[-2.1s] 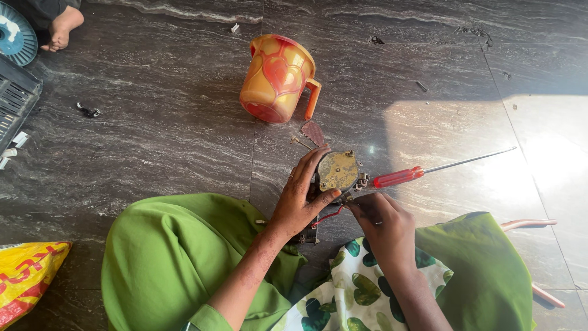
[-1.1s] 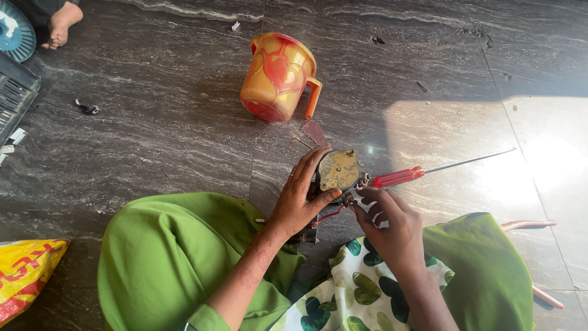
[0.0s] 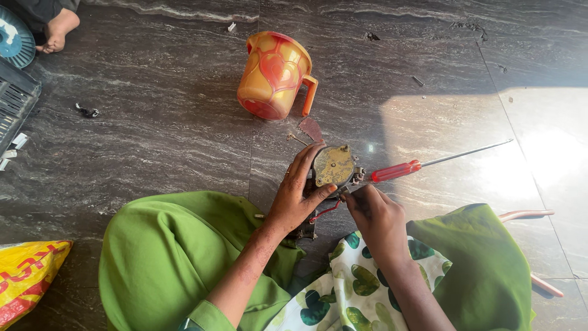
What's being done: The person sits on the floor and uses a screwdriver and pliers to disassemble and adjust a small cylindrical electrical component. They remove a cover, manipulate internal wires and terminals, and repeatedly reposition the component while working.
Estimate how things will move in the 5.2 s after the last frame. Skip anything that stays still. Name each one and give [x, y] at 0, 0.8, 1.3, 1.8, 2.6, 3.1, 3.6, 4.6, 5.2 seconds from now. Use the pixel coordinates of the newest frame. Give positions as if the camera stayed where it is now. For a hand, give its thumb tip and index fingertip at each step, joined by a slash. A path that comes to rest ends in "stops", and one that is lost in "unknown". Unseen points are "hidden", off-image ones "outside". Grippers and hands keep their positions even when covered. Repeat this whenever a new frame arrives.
pliers with pink handles: [529, 246] [529, 246] [529, 246] [529, 246] [529, 246] [529, 246] [529, 246] [529, 246] [514, 226]
left hand: [339, 187]/[322, 143] [337, 182]/[320, 138] [337, 181]/[321, 137] [339, 187]/[321, 139] [339, 189]/[320, 139] [336, 198]/[318, 141] [334, 197]/[318, 142] [327, 201]/[306, 148] [329, 205]/[312, 150]
right hand: [346, 198]/[353, 196] [348, 195]/[354, 192] [349, 194]/[358, 192] [353, 198]/[359, 188] [348, 195]/[357, 190] [344, 192]/[356, 193] [344, 190]/[356, 193] [509, 283]/[505, 217] [510, 253]/[526, 203]

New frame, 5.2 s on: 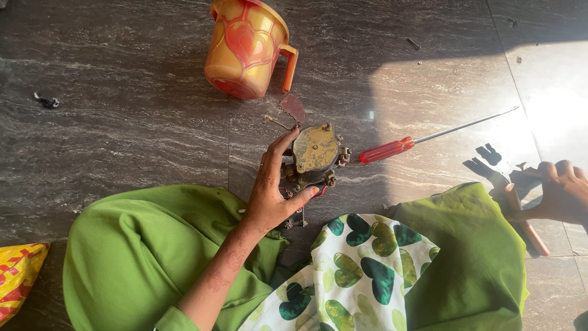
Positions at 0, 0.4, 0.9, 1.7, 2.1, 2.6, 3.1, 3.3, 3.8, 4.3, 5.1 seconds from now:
black cylindrical rotary switch with brass end plate: [315, 154] [318, 151] [323, 148] [321, 144] [316, 151] [314, 153] [320, 150] [320, 148] [319, 152] [313, 167] [307, 173]
pliers with pink handles: [514, 200] [519, 204] [508, 211] [508, 211] [508, 211] [502, 198] [546, 198] outside [375, 165] [337, 169] [337, 187]
left hand: [316, 190]/[294, 132] [319, 187]/[297, 130] [315, 176]/[303, 127] [319, 177]/[301, 126] [318, 181]/[296, 131] [312, 181]/[293, 131] [317, 181]/[299, 129] [318, 180]/[299, 127] [314, 177]/[299, 132] [278, 195]/[322, 200] [290, 178]/[312, 180]
right hand: [509, 223]/[529, 171] [508, 211]/[527, 197] [347, 182]/[346, 166] [342, 167]/[342, 162] [501, 182]/[511, 158] [499, 204]/[508, 197] [539, 197]/[547, 187] [546, 184]/[558, 168] [359, 163]/[365, 140] [320, 172]/[337, 155] [332, 194]/[336, 166]

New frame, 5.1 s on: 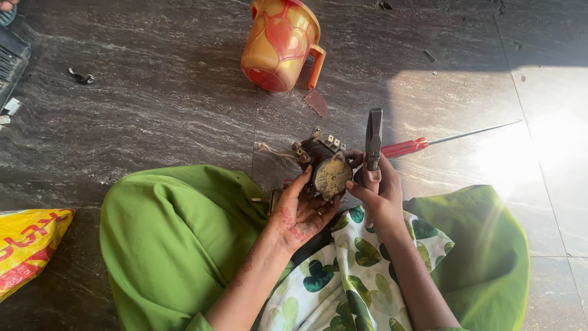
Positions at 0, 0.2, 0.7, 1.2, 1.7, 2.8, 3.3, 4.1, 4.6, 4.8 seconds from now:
black cylindrical rotary switch with brass end plate: [323, 165] [314, 167] [304, 155] [291, 146] [294, 147] [299, 134] [306, 152] [284, 155] [297, 152] [299, 153]
pliers with pink handles: [372, 164] [357, 177] [371, 170] [352, 180] [339, 129] [319, 168] [328, 235] [363, 229] [333, 243] [333, 242]
left hand: [307, 169]/[325, 174] [306, 177]/[318, 180] [310, 184]/[300, 165] [278, 156]/[302, 145] [286, 158]/[307, 150] [298, 171]/[314, 157] [275, 158]/[318, 152] [264, 151]/[296, 145] [274, 152]/[304, 150] [278, 151]/[308, 148]
right hand: [347, 185]/[352, 161] [337, 194]/[346, 168] [345, 183]/[360, 172] [333, 196]/[336, 182] [328, 135]/[339, 130] [336, 171]/[338, 152] [335, 223]/[335, 207] [360, 250]/[360, 222] [360, 295]/[331, 248] [360, 288]/[329, 242]

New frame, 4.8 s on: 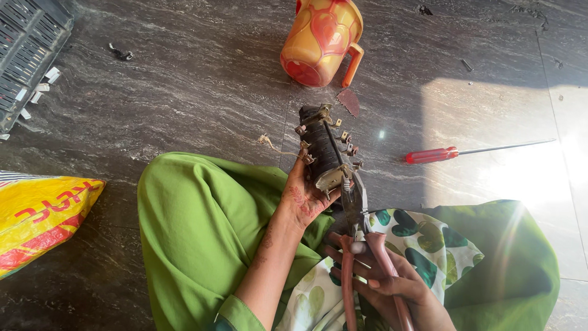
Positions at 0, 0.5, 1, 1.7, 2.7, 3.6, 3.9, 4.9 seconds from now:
black cylindrical rotary switch with brass end plate: [323, 150] [329, 147] [330, 148] [330, 149] [346, 152] [335, 154] [332, 144] [317, 149]
pliers with pink handles: [361, 239] [366, 240] [365, 238] [365, 242] [387, 251] [400, 254] [388, 252] [355, 249]
left hand: [303, 145]/[333, 146] [307, 145]/[336, 148] [309, 146]/[337, 149] [311, 147]/[335, 155] [323, 153]/[337, 159] [315, 152]/[327, 156] [309, 155]/[319, 151] [294, 141]/[310, 142]
right hand: [378, 288]/[348, 240] [392, 284]/[354, 233] [389, 284]/[355, 235] [377, 279]/[361, 236] [413, 310]/[371, 256] [416, 300]/[392, 245] [416, 296]/[386, 249] [392, 323]/[353, 289]

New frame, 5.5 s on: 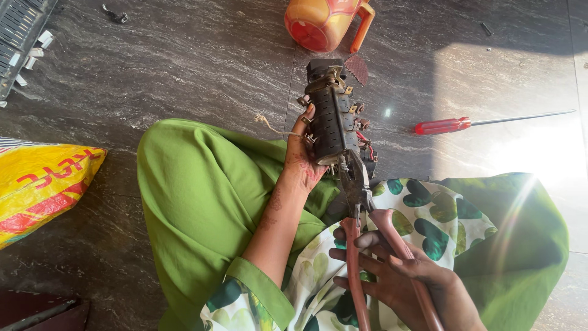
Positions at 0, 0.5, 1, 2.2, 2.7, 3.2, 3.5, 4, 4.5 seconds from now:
black cylindrical rotary switch with brass end plate: [330, 115] [330, 117] [330, 119] [332, 119] [334, 117] [332, 122] [332, 123] [339, 122] [330, 118]
pliers with pink handles: [365, 219] [360, 223] [361, 218] [362, 218] [363, 225] [368, 226] [376, 225] [372, 235] [363, 212]
left hand: [308, 107]/[327, 110] [308, 108]/[326, 111] [309, 107]/[328, 110] [312, 107]/[330, 112] [314, 109]/[332, 112] [318, 113]/[324, 112] [323, 116]/[316, 112] [320, 116]/[335, 113] [310, 105]/[326, 108]
right hand: [403, 263]/[369, 227] [389, 286]/[355, 236] [390, 286]/[357, 233] [385, 263]/[358, 220] [375, 261]/[355, 228] [374, 275]/[355, 233] [369, 268]/[367, 237] [395, 297]/[347, 242] [378, 267]/[347, 215]

